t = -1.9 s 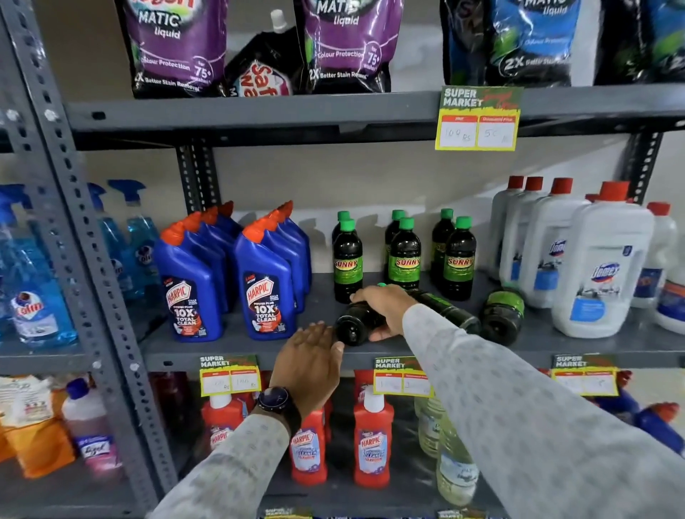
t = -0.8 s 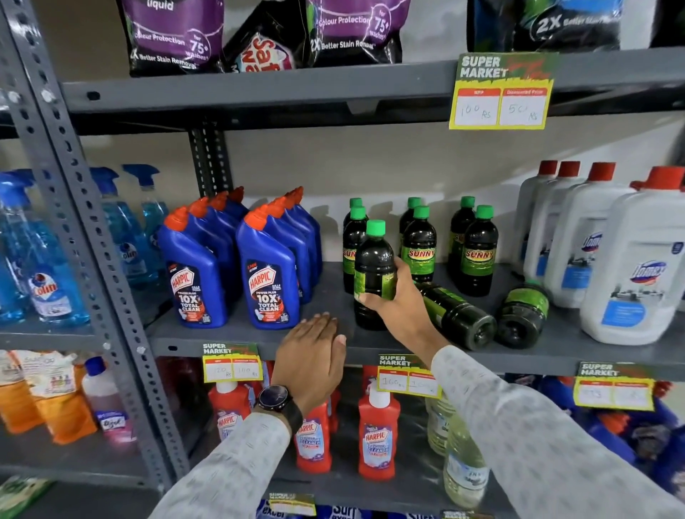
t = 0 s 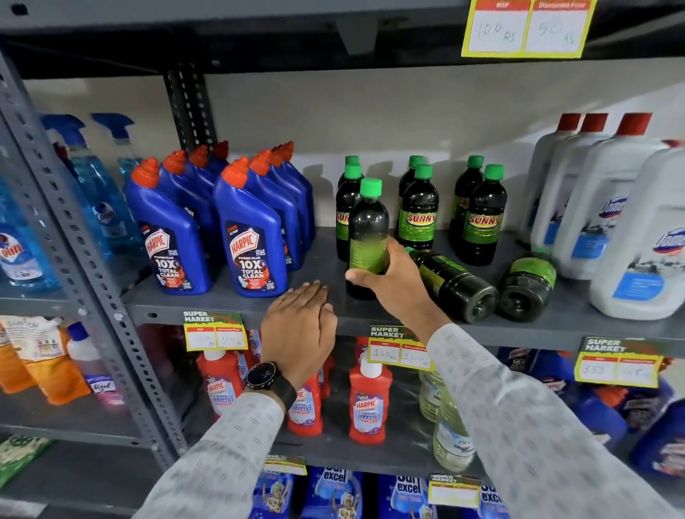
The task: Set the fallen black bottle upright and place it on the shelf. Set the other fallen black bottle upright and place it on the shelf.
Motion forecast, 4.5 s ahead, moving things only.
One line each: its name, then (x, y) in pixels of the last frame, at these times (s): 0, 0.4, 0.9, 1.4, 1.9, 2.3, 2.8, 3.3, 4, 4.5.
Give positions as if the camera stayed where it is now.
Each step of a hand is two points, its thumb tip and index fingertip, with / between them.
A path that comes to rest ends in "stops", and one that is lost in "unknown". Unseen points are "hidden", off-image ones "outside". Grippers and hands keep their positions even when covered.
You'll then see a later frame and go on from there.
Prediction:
black bottle with green cap: (449, 284) (449, 284) (449, 284) (449, 284) (449, 284) (460, 284) (450, 216) (438, 243) stops
left hand: (325, 306)/(322, 295) (325, 307)/(322, 295) (325, 308)/(324, 296) (327, 303)/(324, 289) (336, 295)/(325, 281) stops
right hand: (345, 273)/(365, 243) (350, 276)/(369, 241) (351, 275)/(375, 241) (348, 271)/(378, 242) (419, 258)/(445, 243) (421, 288)/(443, 262) (407, 229)/(456, 210) (402, 255)/(447, 228) (418, 273)/(437, 238) (424, 274)/(439, 236)

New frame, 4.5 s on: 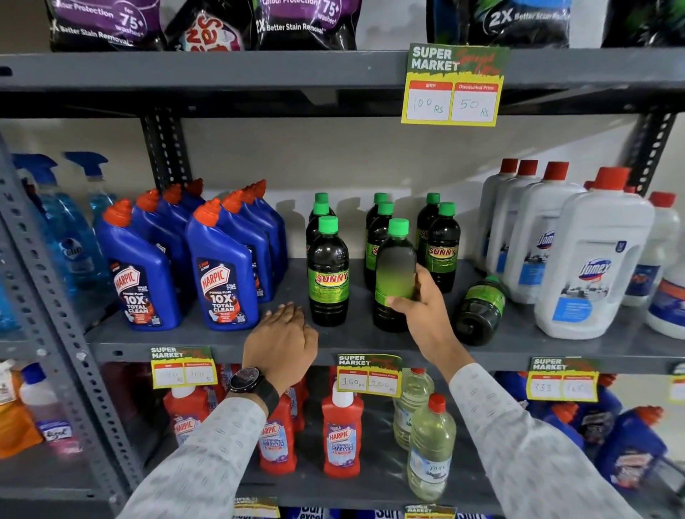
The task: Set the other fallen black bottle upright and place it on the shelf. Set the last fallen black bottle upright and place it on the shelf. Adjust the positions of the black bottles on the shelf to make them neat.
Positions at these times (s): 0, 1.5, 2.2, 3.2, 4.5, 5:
black bottle with green cap: (481, 311) (477, 318) (469, 239) (444, 278) stops
left hand: (305, 324)/(299, 308) (305, 324)/(298, 308) (304, 323)/(297, 308) (306, 324)/(298, 308) (301, 309)/(296, 285) (344, 306)/(313, 268)
right hand: (388, 303)/(401, 268) (450, 291)/(484, 294) (438, 250)/(480, 238) (420, 300)/(449, 274) (432, 298)/(458, 275) (371, 309)/(402, 288)

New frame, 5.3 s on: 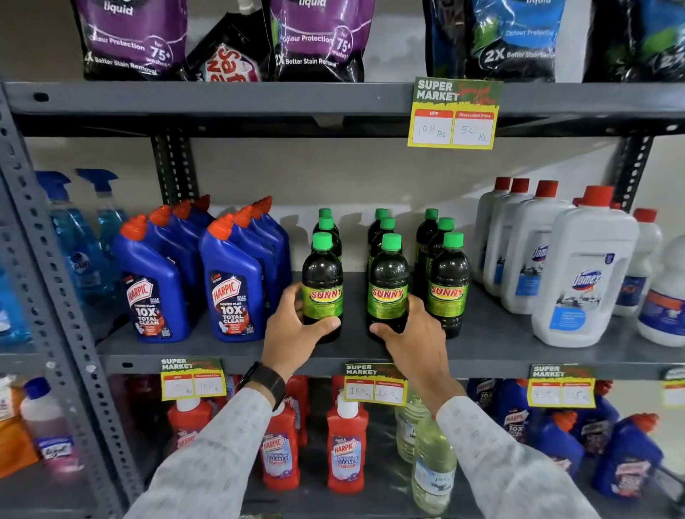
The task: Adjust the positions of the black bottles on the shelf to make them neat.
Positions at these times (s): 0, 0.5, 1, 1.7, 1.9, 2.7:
black bottle with green cap: (447, 288) (447, 288) (447, 288) (468, 291) (468, 291) (463, 292)
left hand: (337, 320)/(309, 283) (337, 327)/(307, 283) (344, 316)/(338, 301) (414, 324)/(384, 281) (414, 327)/(381, 283) (412, 332)/(383, 286)
right hand: (373, 325)/(399, 300) (379, 325)/(401, 303) (425, 315)/(449, 293) (456, 324)/(484, 303) (454, 324)/(482, 301) (453, 327)/(473, 300)

